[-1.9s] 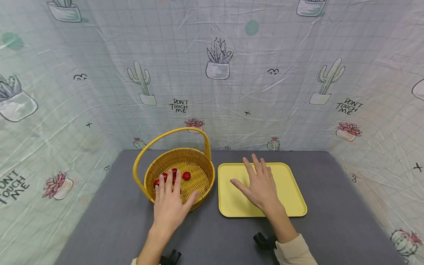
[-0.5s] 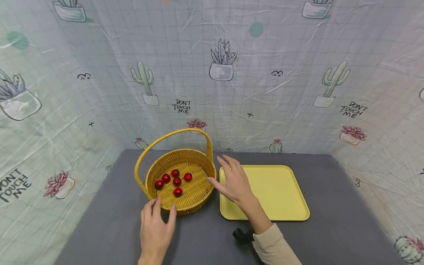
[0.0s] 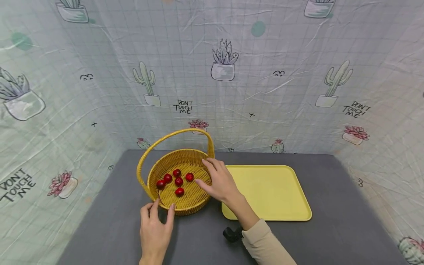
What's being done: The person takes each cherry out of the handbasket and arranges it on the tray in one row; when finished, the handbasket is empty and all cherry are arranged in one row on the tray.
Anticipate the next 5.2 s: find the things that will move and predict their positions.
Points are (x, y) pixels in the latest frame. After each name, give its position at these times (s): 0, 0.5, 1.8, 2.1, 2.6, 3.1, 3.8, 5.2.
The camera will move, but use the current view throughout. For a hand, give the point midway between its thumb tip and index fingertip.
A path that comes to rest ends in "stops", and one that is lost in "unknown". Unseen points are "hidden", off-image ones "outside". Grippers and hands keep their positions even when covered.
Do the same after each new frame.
red cherry: (180, 192) (180, 192) (180, 192) (180, 192) (180, 190) (179, 188) (189, 177) (229, 169)
right hand: (198, 171) (186, 172) (172, 185) (174, 189) (176, 193) (175, 189) (186, 179) (226, 170)

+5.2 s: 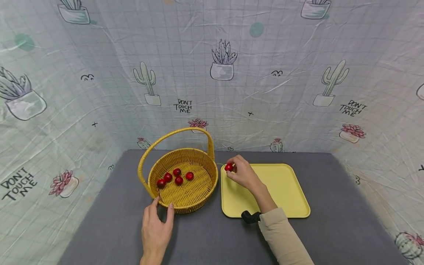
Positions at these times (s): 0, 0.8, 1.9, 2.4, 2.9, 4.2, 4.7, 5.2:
right hand: (226, 169) (230, 174) (229, 173) (227, 168) (218, 165) (195, 171) (188, 171) (186, 174)

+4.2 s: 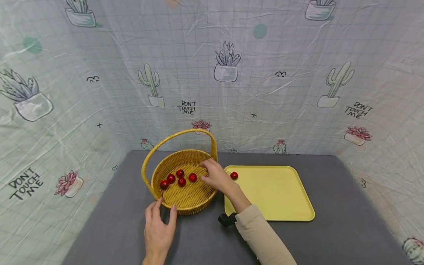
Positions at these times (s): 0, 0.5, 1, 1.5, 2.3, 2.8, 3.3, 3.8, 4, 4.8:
red cherry: (193, 177) (193, 177) (193, 177) (192, 178) (192, 180) (193, 176) (201, 172) (213, 169) (219, 168) (238, 169)
right hand: (198, 172) (191, 172) (189, 175) (189, 178) (189, 182) (191, 179) (198, 174) (211, 171) (217, 170) (235, 171)

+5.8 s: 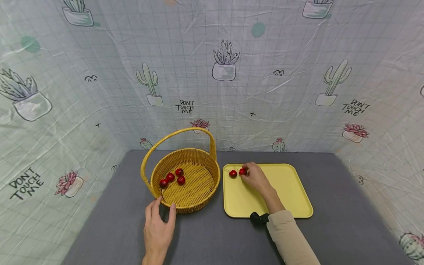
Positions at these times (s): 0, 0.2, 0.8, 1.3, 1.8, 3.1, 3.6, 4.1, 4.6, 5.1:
right hand: (241, 173) (240, 173) (240, 173) (239, 168) (234, 163) (204, 165) (196, 169) (189, 172) (183, 176) (179, 180)

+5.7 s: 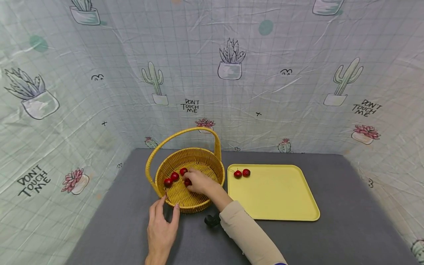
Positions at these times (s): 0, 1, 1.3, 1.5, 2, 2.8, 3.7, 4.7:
red cherry: (187, 182) (189, 177) (194, 175) (198, 173) (211, 169) (242, 166) (258, 172) (256, 173)
right hand: (183, 185) (184, 180) (189, 177) (193, 174) (206, 171) (237, 167) (254, 172) (254, 173)

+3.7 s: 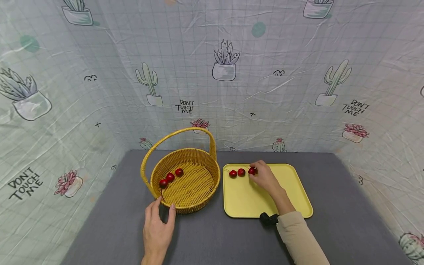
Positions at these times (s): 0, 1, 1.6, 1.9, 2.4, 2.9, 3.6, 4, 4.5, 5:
right hand: (249, 171) (249, 172) (248, 168) (245, 165) (239, 161) (226, 160) (203, 164) (197, 168) (190, 171) (184, 171)

